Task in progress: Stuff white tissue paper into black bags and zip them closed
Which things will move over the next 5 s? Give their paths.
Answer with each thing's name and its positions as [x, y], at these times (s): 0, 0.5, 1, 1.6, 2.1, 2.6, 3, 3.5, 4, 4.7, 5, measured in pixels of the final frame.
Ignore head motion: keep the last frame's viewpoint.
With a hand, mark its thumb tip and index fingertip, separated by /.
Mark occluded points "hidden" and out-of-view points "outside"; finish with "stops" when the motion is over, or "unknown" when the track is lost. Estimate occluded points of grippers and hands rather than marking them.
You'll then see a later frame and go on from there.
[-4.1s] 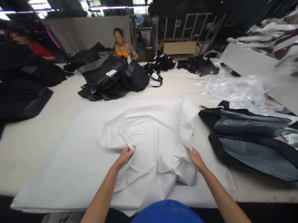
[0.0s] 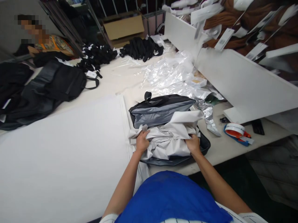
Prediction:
white tissue paper sheet: [168, 139] [170, 140] [168, 143] [166, 139] [166, 145] [167, 146] [168, 144] [163, 143] [164, 146] [166, 140] [165, 141]
black bag with grey lining: [165, 124] [165, 124] [165, 124] [165, 124] [167, 127] [164, 128] [163, 128] [162, 128] [162, 130] [162, 125] [163, 126]
left hand: [146, 140]/[151, 131] [146, 143]/[147, 133] [151, 139]/[142, 129] [153, 143]/[152, 133] [137, 152]/[137, 146] [135, 154]/[136, 152] [133, 153]/[135, 153] [134, 152]/[135, 155] [159, 158]/[161, 150] [185, 163]/[190, 145] [191, 162]/[192, 137]
right hand: [184, 136]/[185, 135] [191, 143]/[189, 140] [175, 123]/[182, 112] [174, 128]/[174, 126] [168, 128]/[165, 125] [136, 146]/[135, 146] [139, 143]/[138, 144] [150, 161]/[148, 159] [180, 156]/[177, 146] [205, 144]/[205, 145] [203, 142]/[200, 143]

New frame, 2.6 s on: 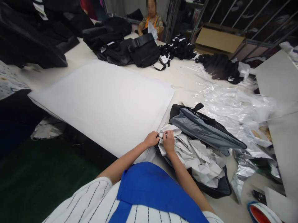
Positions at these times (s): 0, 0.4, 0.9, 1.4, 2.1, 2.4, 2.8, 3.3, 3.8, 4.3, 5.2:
white tissue paper sheet: [193, 156] [191, 155] [189, 151] [196, 156] [201, 156] [202, 156] [195, 151] [214, 165] [199, 159] [201, 161] [200, 185]
black bag with grey lining: [201, 141] [201, 141] [197, 140] [199, 141] [194, 138] [195, 139] [192, 137] [193, 140] [193, 140] [193, 140] [195, 140]
left hand: [158, 137]/[159, 137] [157, 135]/[158, 136] [158, 135]/[157, 137] [179, 158]/[185, 154] [191, 183]/[209, 175] [199, 189]/[215, 172] [190, 186]/[205, 183] [180, 142]/[185, 134] [174, 139]/[175, 129] [168, 160]/[173, 145] [184, 131]/[188, 124]
right hand: [164, 133]/[163, 132] [165, 133]/[164, 132] [165, 152]/[164, 149] [196, 173]/[199, 164] [224, 190]/[221, 191] [224, 186]/[218, 184] [216, 174]/[215, 175] [212, 153]/[225, 153] [206, 153]/[214, 152] [188, 169]/[199, 154] [235, 156]/[238, 148]

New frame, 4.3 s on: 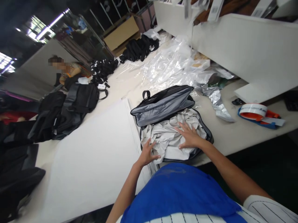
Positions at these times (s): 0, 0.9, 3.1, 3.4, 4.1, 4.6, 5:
white tissue paper sheet: [170, 136] [183, 156] [183, 156] [183, 156] hidden hidden hidden
black bag with grey lining: [167, 121] [167, 119] [163, 127] [163, 138] [175, 146] [176, 131] [175, 137]
left hand: [160, 158]/[156, 142] [147, 127]/[145, 119] [166, 106]/[160, 99] [161, 121]/[154, 119] [185, 156]/[187, 159] [175, 150]/[179, 128] [172, 145]/[182, 132]
right hand: [180, 146]/[175, 127] [186, 106]/[184, 98] [206, 155]/[217, 146] [205, 153]/[218, 147] unknown

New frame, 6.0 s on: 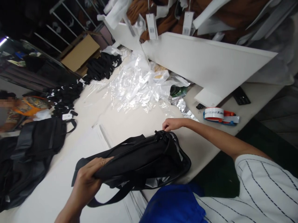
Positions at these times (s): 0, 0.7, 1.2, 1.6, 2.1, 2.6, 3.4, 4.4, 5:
black bag with grey lining: [137, 162] [144, 174] [143, 172] [143, 184] [143, 182] [145, 182] [144, 180] [154, 160] [156, 154]
left hand: [102, 170]/[114, 161] [116, 185]/[129, 178] outside/[178, 194] [170, 188]/[174, 182] [174, 180]/[170, 172] [171, 173]/[167, 165] [173, 171]/[171, 167] [116, 188]/[115, 188] [110, 170]/[108, 180]
right hand: [166, 132]/[166, 133] [199, 156]/[197, 164] [195, 156]/[192, 155] [189, 150]/[188, 151] [191, 146]/[187, 146] [200, 176]/[192, 173] [181, 194]/[178, 196] [160, 177]/[162, 184] [141, 194]/[144, 201]

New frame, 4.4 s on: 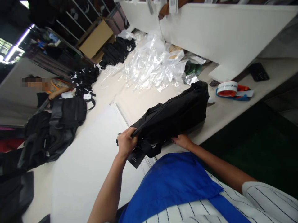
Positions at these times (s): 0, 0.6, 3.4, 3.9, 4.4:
black bag with grey lining: [168, 121] [171, 113] [153, 130] [164, 125] [159, 131]
left hand: [139, 131]/[137, 133] [134, 118]/[132, 126] [143, 160]/[145, 158] [138, 156]/[141, 154] [139, 159]/[142, 158]
right hand: [171, 139]/[171, 144] [154, 148]/[157, 152] unknown

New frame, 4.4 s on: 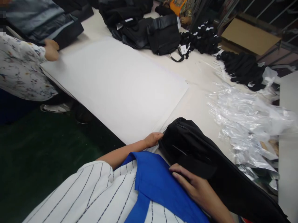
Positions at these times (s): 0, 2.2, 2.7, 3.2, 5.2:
black bag with grey lining: [212, 166] [171, 139] [171, 143] [179, 159] [193, 165]
left hand: [160, 139]/[161, 141] [168, 142]/[165, 137] [163, 154]/[161, 155] [157, 158]/[158, 158] [163, 155]/[164, 156]

